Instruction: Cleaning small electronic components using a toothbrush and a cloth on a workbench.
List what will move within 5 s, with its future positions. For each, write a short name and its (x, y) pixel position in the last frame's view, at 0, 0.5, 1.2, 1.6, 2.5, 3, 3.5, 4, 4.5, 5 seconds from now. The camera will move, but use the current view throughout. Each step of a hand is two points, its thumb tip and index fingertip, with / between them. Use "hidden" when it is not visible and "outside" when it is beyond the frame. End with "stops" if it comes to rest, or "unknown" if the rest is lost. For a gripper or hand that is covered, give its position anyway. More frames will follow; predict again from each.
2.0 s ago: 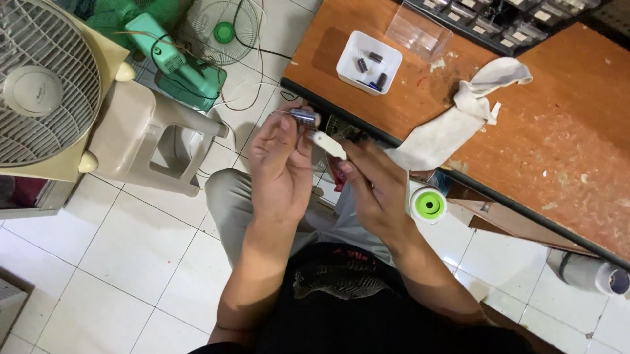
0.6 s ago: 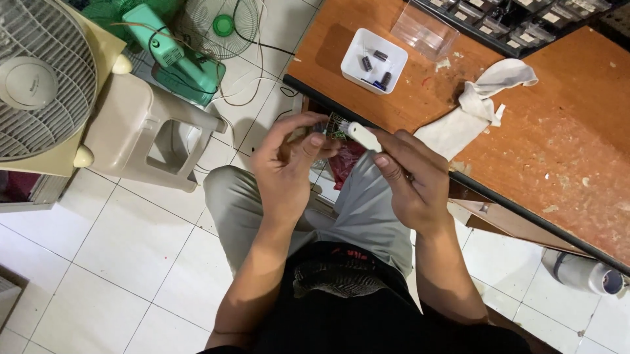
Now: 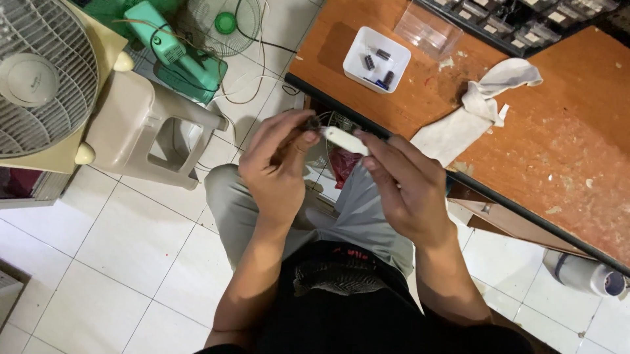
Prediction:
white toothbrush: (365, 151) (366, 153) (374, 154) (353, 147) (365, 148) (365, 140) (376, 137) (397, 123) (443, 102) (420, 104)
white cloth: (472, 114) (472, 114) (472, 114) (472, 114) (472, 114) (472, 114) (472, 114) (472, 114) (472, 114) (487, 107)
black cylindrical capacitor: (312, 125) (316, 137) (321, 143) (315, 136) (314, 120) (323, 122) (324, 133) (324, 125) (339, 121) (359, 109)
left hand: (313, 126)/(308, 112) (305, 138)/(325, 123) (314, 144)/(332, 129) (320, 138)/(311, 122) (314, 124)/(307, 111) (311, 126)/(321, 113) (316, 131)/(326, 119) (320, 130)/(327, 106) (333, 123)/(339, 106) (355, 113)/(354, 101)
right hand: (367, 157)/(355, 138) (371, 154)/(357, 141) (374, 155)/(360, 143) (363, 153)/(350, 133) (367, 151)/(354, 134) (370, 139)/(355, 126) (379, 136)/(364, 127) (399, 129)/(385, 115) (441, 109)/(440, 97) (516, 106)/(510, 102)

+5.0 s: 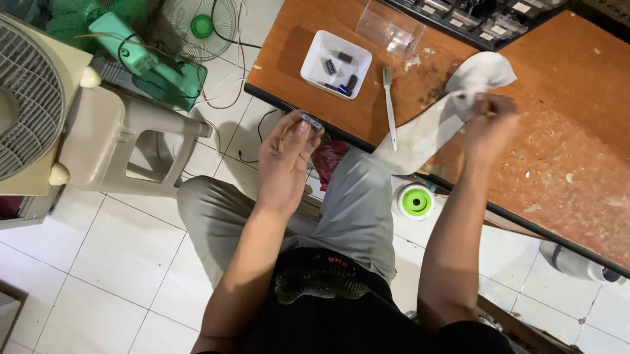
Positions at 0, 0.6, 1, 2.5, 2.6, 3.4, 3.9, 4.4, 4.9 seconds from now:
white cloth: (455, 106) (557, 170) (339, 182) (322, 202) (317, 195) (302, 176) (285, 156) (275, 170) (272, 175)
black cylindrical capacitor: (311, 122) (328, 132) (331, 161) (312, 175) (305, 171) (303, 162) (293, 137) stops
left hand: (305, 127)/(306, 113) (321, 140)/(320, 123) (323, 158)/(323, 144) (307, 176)/(308, 161) (300, 170)/(301, 153) (300, 169)/(295, 155) (290, 147)/(289, 127) (283, 138)/(288, 123) (289, 142)/(288, 126)
right hand: (488, 102)/(481, 98) (615, 142)/(611, 138) (359, 179)/(354, 150) (330, 171)/(334, 162) (333, 162)/(337, 154) (342, 138)/(339, 136) (296, 144)/(298, 124) (293, 137)/(289, 124) (299, 137)/(296, 127)

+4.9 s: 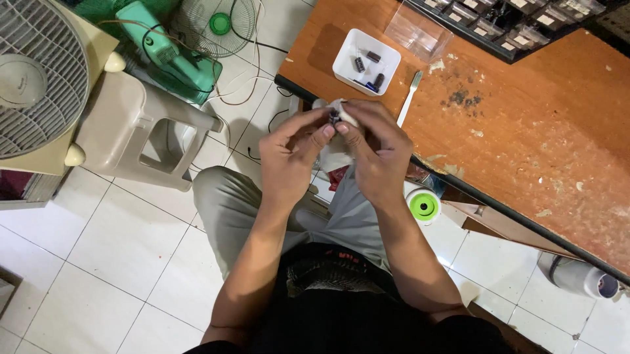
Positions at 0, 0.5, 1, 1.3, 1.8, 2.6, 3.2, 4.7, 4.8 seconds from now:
white cloth: (339, 143) (341, 135) (342, 153) (349, 149) (335, 154) (365, 137) (367, 203) (390, 76) (395, 71)
black cylindrical capacitor: (334, 117) (331, 124) (333, 130) (324, 132) (323, 117) (354, 131) (363, 172) (406, 38) (413, 29)
left hand: (330, 126)/(330, 111) (330, 129)/(325, 112) (323, 136)/(332, 127) (312, 133)/(321, 123) (326, 127)/(319, 104) (358, 136)/(354, 127) (356, 169)/(357, 161) (401, 38)/(401, 29) (404, 34)/(395, 22)
right hand: (343, 121)/(341, 111) (352, 126)/(344, 109) (344, 126)/(346, 119) (370, 123)/(370, 117) (332, 131)/(327, 130) (358, 142)/(364, 118) (367, 168)/(370, 158) (404, 51)/(409, 35) (406, 46)/(419, 17)

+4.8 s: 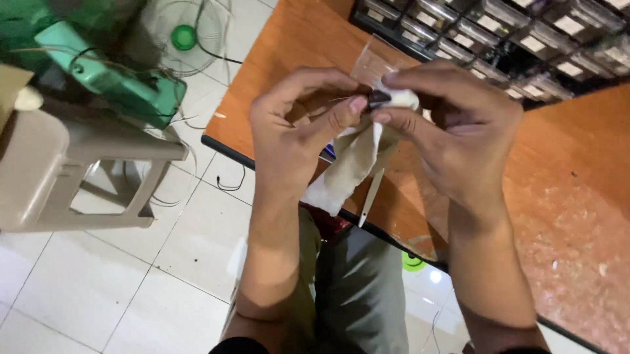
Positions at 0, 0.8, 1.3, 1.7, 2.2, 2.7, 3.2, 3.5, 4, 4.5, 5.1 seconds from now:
white cloth: (352, 157) (391, 213) (421, 222) (428, 211) (450, 201) (421, 188) (446, 174) (479, 166) (484, 131) (450, 174) (440, 191)
black cylindrical capacitor: (379, 99) (373, 146) (370, 121) (393, 131) (398, 109) (419, 112) (411, 103) (416, 94) (370, 70) (415, 83) (424, 101)
left hand: (365, 107)/(352, 86) (353, 149)/(323, 133) (362, 127)/(328, 135) (386, 135)/(342, 139) (391, 125)/(386, 107) (415, 124)/(413, 105) (407, 109)/(406, 86) (420, 116)/(413, 90) (380, 90)/(366, 73) (378, 102)/(387, 91) (343, 139)/(342, 134)
right hand: (369, 121)/(390, 81) (391, 150)/(383, 127) (369, 149)/(378, 116) (393, 154)/(405, 131) (396, 130)/(413, 101) (412, 123)/(421, 99) (441, 90)/(441, 96) (438, 116)/(452, 69) (597, 42)/(582, 73) (426, 76)/(418, 78) (454, 134)/(446, 136)

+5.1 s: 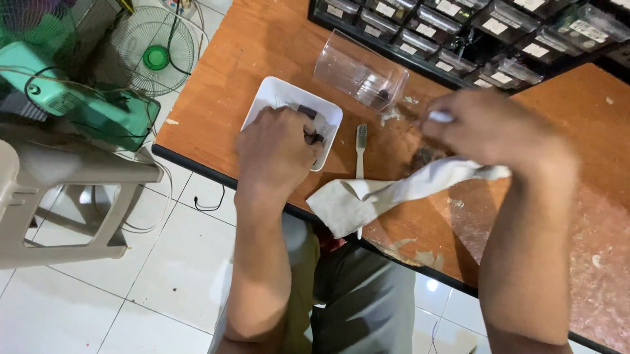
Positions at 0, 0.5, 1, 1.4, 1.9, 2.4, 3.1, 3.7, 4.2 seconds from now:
white toothbrush: (360, 172) (376, 170) (387, 148) (412, 123) (391, 142) (398, 123) (406, 116) (402, 130) (414, 137)
white cloth: (413, 184) (498, 154) stops
black cylindrical capacitor: (313, 139) (341, 109) (348, 105) (345, 109) (342, 105) (342, 93) (344, 97) (357, 105) (335, 104)
left hand: (312, 144)/(311, 139) (339, 117)/(337, 92) (334, 113)/(348, 89) (335, 114)/(349, 92) (330, 112)/(345, 89) (349, 110)/(343, 77) (348, 112)/(345, 83) (354, 118)/(361, 94) (324, 101)/(333, 92)
right hand: (422, 126)/(416, 129) (368, 162)/(376, 154) (384, 149)/(379, 136) (408, 129)/(404, 123) (395, 140)/(394, 130) (393, 130)/(396, 104) (405, 124)/(400, 102) (404, 129)/(395, 115) (406, 143)/(398, 117)

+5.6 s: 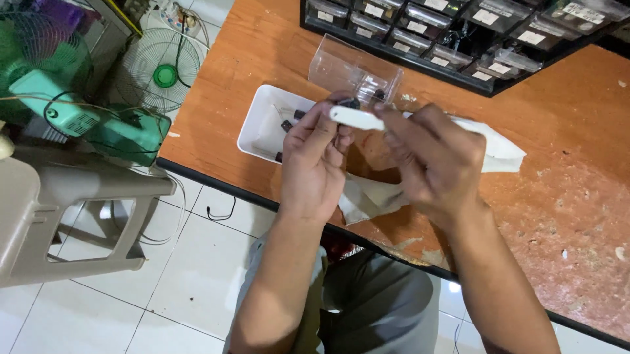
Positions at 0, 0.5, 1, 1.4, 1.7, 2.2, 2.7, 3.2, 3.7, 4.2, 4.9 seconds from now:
white toothbrush: (388, 126) (392, 122) (390, 128) (392, 129) (396, 118) (394, 122) (381, 144) (393, 153) hidden hidden hidden
white cloth: (489, 148) (489, 148) (489, 148) (489, 148) (489, 148) (489, 148) (489, 148) (436, 152) (406, 165) (396, 168) (398, 147)
black cylindrical capacitor: (348, 104) (327, 98) (340, 97) (323, 93) (350, 99) (313, 94) (291, 93) (375, 123) (379, 127) (372, 128) (373, 120)
left hand: (328, 113)/(334, 102) (316, 104)/(327, 89) (326, 112)/(332, 91) (317, 111)/(311, 88) (345, 116)/(334, 97) (309, 111)/(296, 90) (287, 98)/(277, 82) (377, 136)/(380, 106) (384, 137)/(372, 120) (378, 135)/(350, 120) (381, 128)/(362, 102)
right hand: (388, 130)/(380, 112) (394, 126)/(385, 106) (390, 127)/(380, 106) (392, 132)/(383, 108) (395, 124)/(392, 94) (390, 128)/(383, 102) (370, 172)/(374, 162) (443, 101)/(430, 108) (394, 138)/(393, 117) (382, 139)/(385, 123) (401, 124)/(397, 105)

